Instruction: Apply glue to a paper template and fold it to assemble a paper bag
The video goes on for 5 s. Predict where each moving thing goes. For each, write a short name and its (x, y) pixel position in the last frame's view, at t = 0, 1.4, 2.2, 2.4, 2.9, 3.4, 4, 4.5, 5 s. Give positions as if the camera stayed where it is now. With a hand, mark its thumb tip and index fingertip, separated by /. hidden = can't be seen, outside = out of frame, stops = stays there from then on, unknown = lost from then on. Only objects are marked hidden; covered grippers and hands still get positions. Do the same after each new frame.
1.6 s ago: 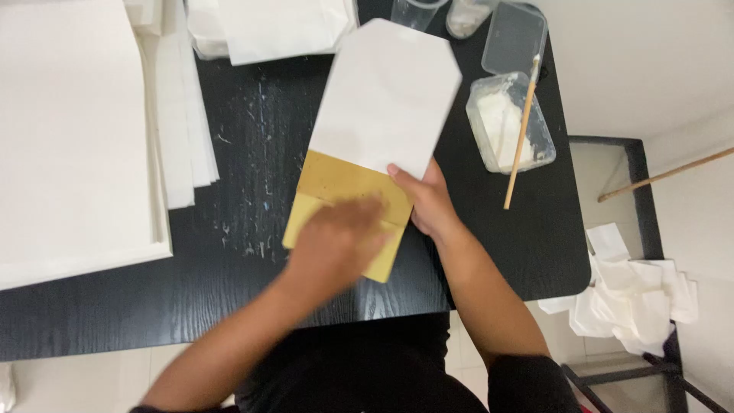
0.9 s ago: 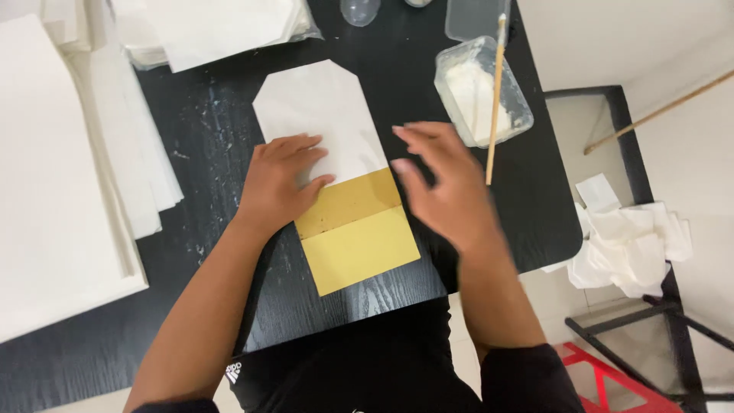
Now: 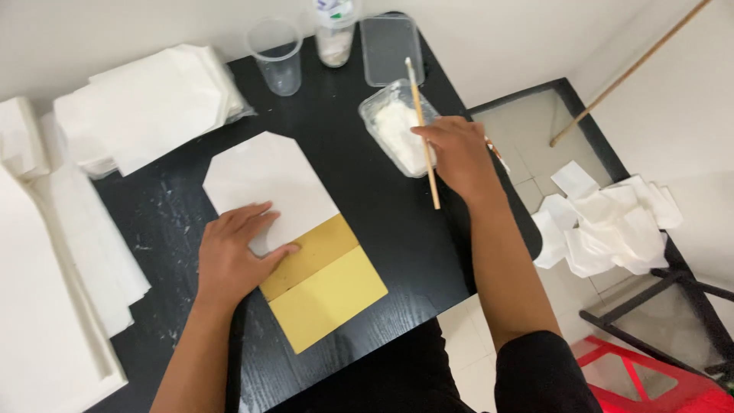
yellow cardboard template: (313, 259) (307, 264) (302, 264) (306, 263) (304, 263) (310, 261) (312, 245) (317, 243) (317, 230)
white paper bag: (271, 189) (262, 192) (258, 191) (260, 189) (258, 188) (263, 188) (255, 190) (249, 203) (247, 204)
wooden glue brush: (423, 133) (377, 245) (379, 250) (380, 248) (385, 249) (381, 253) (381, 230) (369, 207) (371, 194)
left hand: (292, 246)/(277, 216) (279, 233)/(280, 221) (281, 236)/(287, 234) (281, 237)/(288, 237) (291, 242)/(286, 233) (285, 242)/(282, 243) (257, 202)/(238, 183) (195, 190)/(175, 184) (174, 195)/(169, 207)
right hand: (434, 141)/(413, 136) (367, 247)/(360, 242) (369, 255)/(354, 247) (370, 254)/(354, 245) (377, 252)/(360, 245) (371, 258)/(357, 248) (367, 233)/(362, 222) (354, 215)/(347, 206) (362, 201)/(360, 196)

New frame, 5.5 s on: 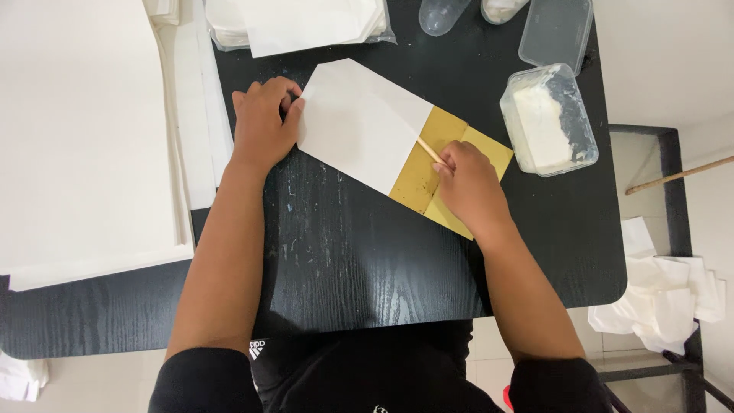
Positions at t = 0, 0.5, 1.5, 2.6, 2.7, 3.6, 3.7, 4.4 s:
yellow cardboard template: (427, 168) (434, 152) (446, 155) (423, 179) (423, 178) (424, 177) (420, 177) (410, 177)
white paper bag: (360, 124) (359, 123) (358, 125) (358, 128) (358, 129) (354, 132) (351, 133) (344, 130)
wooden glue brush: (436, 157) (417, 159) (408, 166) (416, 166) (425, 169) (704, 137) (691, 114) (588, 118)
right hand: (438, 170)/(443, 168) (417, 168)/(428, 174) (418, 170)/(412, 179) (421, 168)/(415, 174) (429, 168)/(424, 173) (644, 128)/(639, 105) (638, 112)/(625, 92) (580, 141)/(549, 115)

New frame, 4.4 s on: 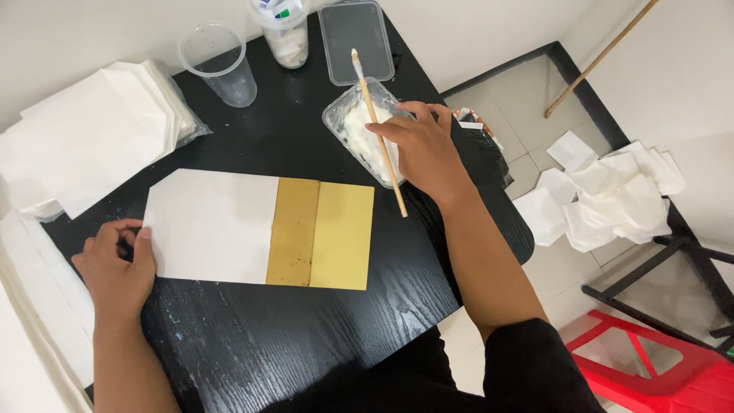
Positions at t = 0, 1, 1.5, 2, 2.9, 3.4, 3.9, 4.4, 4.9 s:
yellow cardboard template: (302, 232) (296, 249) (279, 273) (220, 353) (240, 334) (238, 327) (246, 290) (229, 285) (228, 292)
white paper bag: (211, 226) (216, 230) (190, 219) (122, 281) (199, 240) (220, 223) (270, 141) (249, 120) (122, 226)
wooden glue brush: (378, 133) (356, 148) stops
left hand: (143, 235)/(144, 230) (161, 226)/(131, 220) (172, 238)/(135, 224) (142, 280)/(147, 245) (151, 269)/(159, 236) (199, 327)/(209, 283) (192, 329)/(200, 290) (183, 292)/(158, 255) (97, 288)/(129, 292)
right hand: (410, 139)/(369, 132) (290, 236)/(291, 183) (287, 245)/(277, 240) (186, 391)/(163, 343) (181, 180)/(190, 172) (211, 152)/(213, 154) (292, 67)/(300, 73) (297, 54)/(302, 57) (190, 185)/(187, 155)

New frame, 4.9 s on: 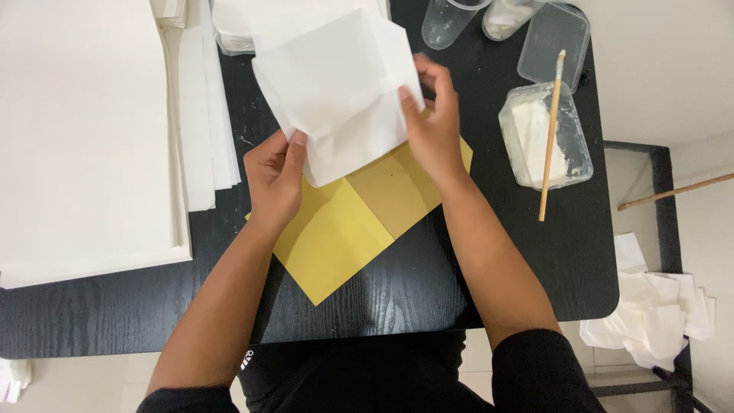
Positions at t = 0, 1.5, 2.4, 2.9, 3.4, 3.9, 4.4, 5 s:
yellow cardboard template: (360, 201) (360, 201) (360, 201) (382, 211) (384, 210) (385, 208) (390, 208) (393, 215)
white paper bag: (338, 94) (336, 110) (350, 73) (325, 0) outside outside outside outside
left hand: (300, 134)/(312, 153) (271, 124)/(279, 111) (310, 108)/(349, 76) (336, 40)/outside (372, 44)/outside (387, 35)/(381, 4) (393, 18)/outside (315, 73)/(291, 24)
right hand: (402, 91)/(414, 64) (376, 101)/(381, 87) (416, 87)/(416, 69) (373, 133)/(370, 98) (373, 134)/(370, 101) (373, 133)/(370, 100) (374, 134)/(372, 100) (369, 143)/(364, 106)

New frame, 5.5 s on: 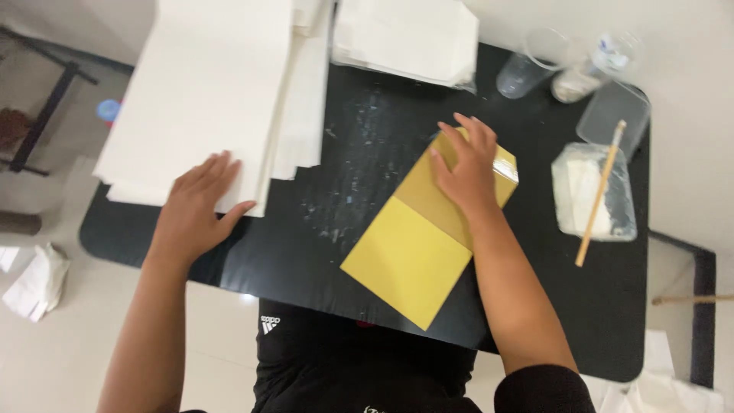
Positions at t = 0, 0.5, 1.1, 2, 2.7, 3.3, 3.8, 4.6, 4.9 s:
yellow cardboard template: (429, 225) (431, 228) (427, 224) (420, 253) stops
white paper sheet: (197, 92) (197, 92) (206, 100) (273, 166) (389, 162) (411, 187) (396, 186) (413, 171) (427, 163)
left hand: (253, 203)/(241, 163) (237, 201)/(244, 180) (215, 189)/(216, 176) (169, 227)/(141, 211) outside (341, 82)/(341, 88) (331, 82)/(333, 88) (349, 105)/(343, 99) (365, 138)/(363, 113)
right hand: (435, 153)/(439, 127) (428, 158)/(428, 135) (419, 158)/(416, 137) (379, 147)/(390, 137) (510, 193)/(534, 169) (518, 165)/(541, 140) (492, 178)/(522, 149) (530, 162)/(539, 153) (541, 164)/(555, 153)

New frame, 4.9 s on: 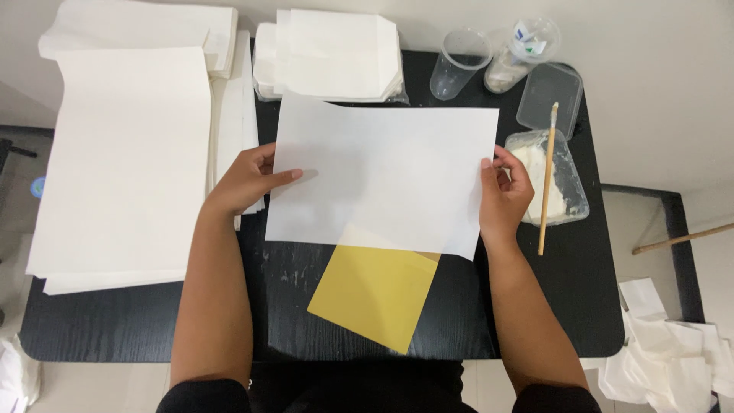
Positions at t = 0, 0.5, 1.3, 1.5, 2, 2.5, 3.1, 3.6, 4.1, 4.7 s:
white paper sheet: (381, 178) (380, 185) (378, 185) (385, 184) (403, 189) (411, 194) (396, 193) (391, 188) (401, 188) (447, 181)
left hand: (304, 174)/(299, 148) (300, 156)/(303, 147) (304, 151)/(311, 133) (285, 144)/(324, 135) (360, 192)/(341, 143) (362, 174)/(350, 143) (339, 173)/(333, 136) (358, 207)/(313, 133) (358, 180)/(352, 173) (441, 196)/(437, 165)
right hand: (486, 162)/(497, 148) (462, 169)/(479, 149) (453, 171)/(462, 152) (455, 171)/(460, 153) (464, 172)/(454, 167) (469, 167)/(449, 164) (457, 172)/(438, 168) (464, 167)/(458, 160) (462, 169)/(444, 161) (466, 173)/(460, 163)

